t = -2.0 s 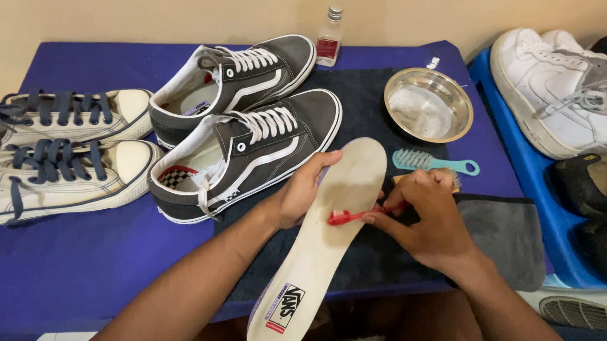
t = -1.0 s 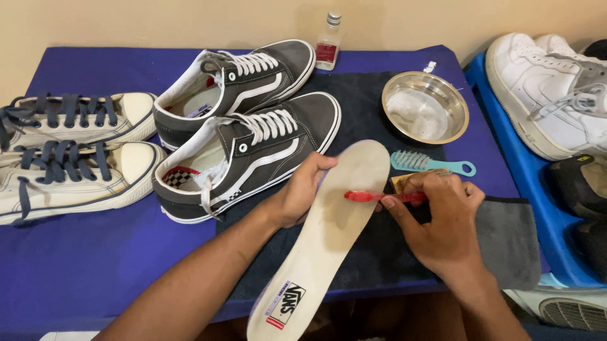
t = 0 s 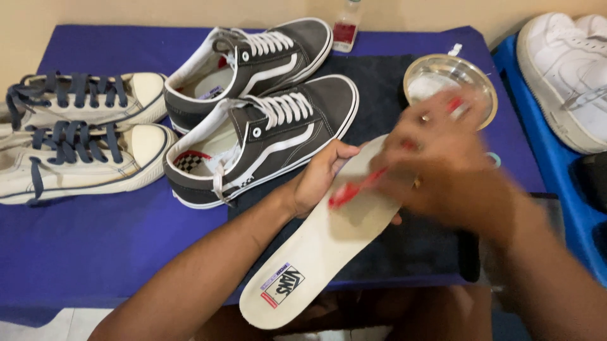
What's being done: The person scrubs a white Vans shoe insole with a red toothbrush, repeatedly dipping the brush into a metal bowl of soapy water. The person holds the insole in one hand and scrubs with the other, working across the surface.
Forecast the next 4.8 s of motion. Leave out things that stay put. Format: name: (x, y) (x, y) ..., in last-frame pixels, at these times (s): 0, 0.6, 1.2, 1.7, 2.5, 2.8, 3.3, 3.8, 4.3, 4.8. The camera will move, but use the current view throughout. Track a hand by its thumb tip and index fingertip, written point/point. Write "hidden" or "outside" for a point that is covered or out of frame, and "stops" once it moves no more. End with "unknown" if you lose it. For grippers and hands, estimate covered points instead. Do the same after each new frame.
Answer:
white Vans insole: (329, 232) (331, 236) (331, 234) (329, 219) (338, 207) (345, 209) (350, 195) (354, 197) stops
red toothbrush: (389, 166) (386, 143) (398, 159) (487, 110) (462, 124) (462, 126) (449, 156) (444, 176) (437, 176) (448, 166)
left hand: (355, 152)/(388, 154) (359, 158)/(399, 189) (355, 155)/(393, 174) (332, 140)/(353, 164) (338, 130)/(374, 146) (346, 148)/(390, 145) (348, 135)/(389, 163) (353, 138)/(396, 162) (355, 140)/(400, 167) (355, 140)/(399, 170)
right hand: (372, 180)/(377, 171) (364, 172)/(370, 152) (379, 178)/(384, 169) (508, 132)/(502, 114) (477, 149)/(472, 124) (476, 149)/(473, 128) (450, 158)/(456, 153) (440, 177)/(453, 175) (433, 178)/(445, 173) (436, 171)/(476, 159)

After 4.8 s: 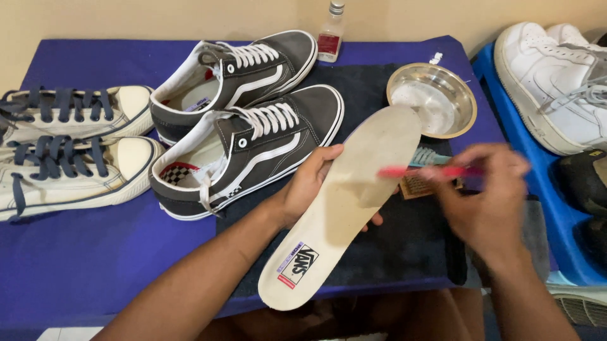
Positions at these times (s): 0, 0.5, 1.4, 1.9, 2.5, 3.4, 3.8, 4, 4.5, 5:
white Vans insole: (343, 207) (345, 208) (345, 207) (346, 210) (345, 214) (344, 217) (341, 216) (341, 216) (325, 231) (325, 233)
red toothbrush: (434, 171) (440, 171) (427, 199) (425, 196) (452, 172) (413, 190) (455, 155) (423, 174) (405, 176) (399, 164)
left hand: (342, 148)/(386, 176) (345, 152)/(389, 178) (343, 153)/(386, 175) (345, 155)/(384, 172) (348, 157)/(389, 179) (348, 161)/(389, 186) (351, 162)/(390, 188) (349, 161)/(392, 188) (343, 152)/(387, 177) (343, 151)/(386, 186)
right hand: (423, 176)/(460, 164) (429, 174)/(463, 163) (412, 203)/(453, 184) (407, 201)/(451, 187) (439, 172)/(491, 168) (396, 197)/(437, 182) (445, 150)/(495, 153) (409, 174)/(451, 177) (386, 180)/(431, 180) (377, 174)/(421, 168)

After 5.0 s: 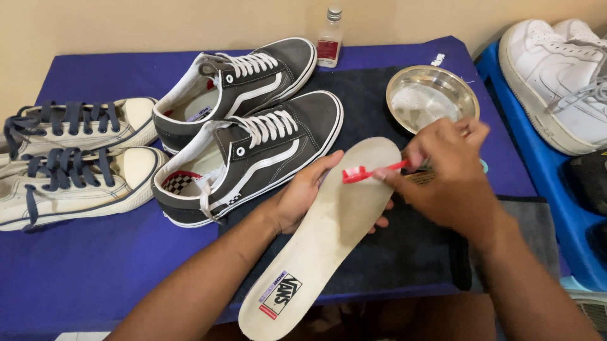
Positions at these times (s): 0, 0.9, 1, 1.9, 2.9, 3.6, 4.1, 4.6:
white Vans insole: (324, 237) (325, 234) (323, 233) (321, 241) (318, 241) (322, 240) (319, 218) (326, 233)
red toothbrush: (396, 167) (417, 139) (394, 164) (387, 142) (371, 148) (411, 141) (404, 192) (384, 212)
left hand: (341, 154)/(385, 189) (339, 151)/(379, 177) (336, 151)/(377, 182) (347, 157)/(386, 198) (347, 188)/(360, 169) (347, 156)/(387, 199) (311, 138)/(346, 159) (324, 149)/(368, 177)
right hand: (375, 177)/(419, 170) (378, 149)/(411, 136) (366, 176)/(383, 170) (356, 177)/(362, 166) (362, 180)/(343, 182) (361, 169)/(370, 158) (411, 205)/(400, 184) (390, 227)/(386, 209)

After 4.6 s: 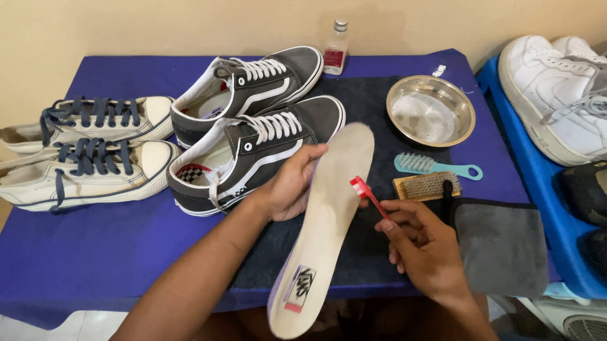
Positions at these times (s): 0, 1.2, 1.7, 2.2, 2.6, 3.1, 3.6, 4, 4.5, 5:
white Vans insole: (325, 227) (321, 219) (328, 221) (335, 225) (340, 205) (340, 214) (342, 195) stops
red toothbrush: (381, 210) (438, 154) (443, 154) (442, 149) (424, 191) (394, 254) (403, 214) (376, 235) (371, 249) (384, 240)
left hand: (326, 148)/(367, 176) (331, 144)/(333, 144) (346, 196)/(357, 173) (336, 202)/(358, 173) (341, 166)/(332, 158) (342, 168)/(356, 159) (337, 157)/(353, 148) (337, 151)/(358, 154) (335, 153)/(382, 186) (331, 151)/(381, 180)
right hand: (387, 225)/(384, 208) (443, 167)/(442, 144) (445, 171)/(450, 150) (450, 175)/(448, 152) (437, 237)/(435, 195) (414, 274)/(402, 246) (405, 213)/(418, 211) (370, 238)/(388, 235) (361, 259)/(377, 246) (368, 244)/(401, 239)

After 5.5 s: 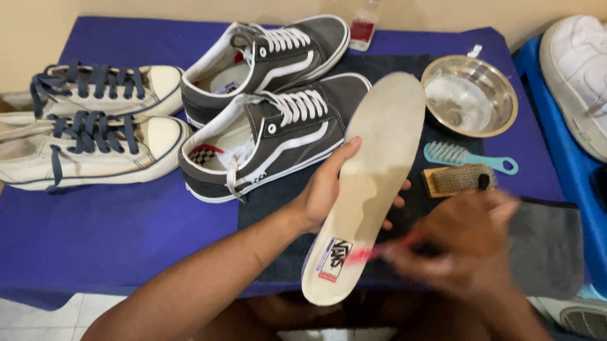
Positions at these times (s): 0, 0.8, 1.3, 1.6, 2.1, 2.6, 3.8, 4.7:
white Vans insole: (367, 189) (368, 192) (368, 190) (370, 190) (372, 194) (374, 197) (375, 202) (369, 196)
red toothbrush: (400, 244) (380, 283) (405, 253) (417, 232) (424, 212) (426, 200) (415, 216) (496, 145)
left hand: (357, 140)/(406, 171) (356, 142)/(404, 171) (359, 141)/(400, 172) (361, 140)/(399, 165) (365, 144)/(395, 163) (368, 146)/(399, 172) (368, 150)/(399, 173) (353, 136)/(399, 146)
right hand: (387, 248)/(417, 243) (358, 285)/(399, 284) (388, 260)/(415, 256) (400, 234)/(430, 234) (410, 213)/(436, 211) (411, 205)/(436, 207) (397, 226)/(424, 221) (494, 151)/(494, 145)

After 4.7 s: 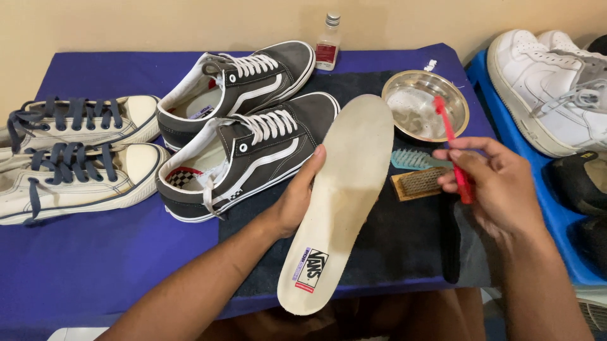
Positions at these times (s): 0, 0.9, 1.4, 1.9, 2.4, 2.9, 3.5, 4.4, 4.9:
white Vans insole: (341, 203) (340, 201) (340, 200) (335, 192) (337, 191) (339, 194) (341, 194) stops
red toothbrush: (452, 147) (430, 156) (424, 166) (432, 167) (376, 230) (378, 228) (378, 223) (383, 211) (389, 205)
left hand: (321, 148)/(365, 154) (318, 144)/(374, 166) (317, 144)/(374, 168) (302, 135)/(371, 158) (306, 136)/(367, 151) (311, 139)/(371, 158) (314, 140)/(373, 159) (317, 142)/(375, 167) (319, 143)/(373, 164)
right hand: (452, 152)/(451, 147) (435, 169)/(426, 159) (428, 176)/(420, 164) (435, 197)/(433, 180) (410, 247)/(397, 241) (410, 239)/(400, 236) (411, 224)/(403, 225) (382, 219)/(410, 193) (391, 206)/(431, 179)

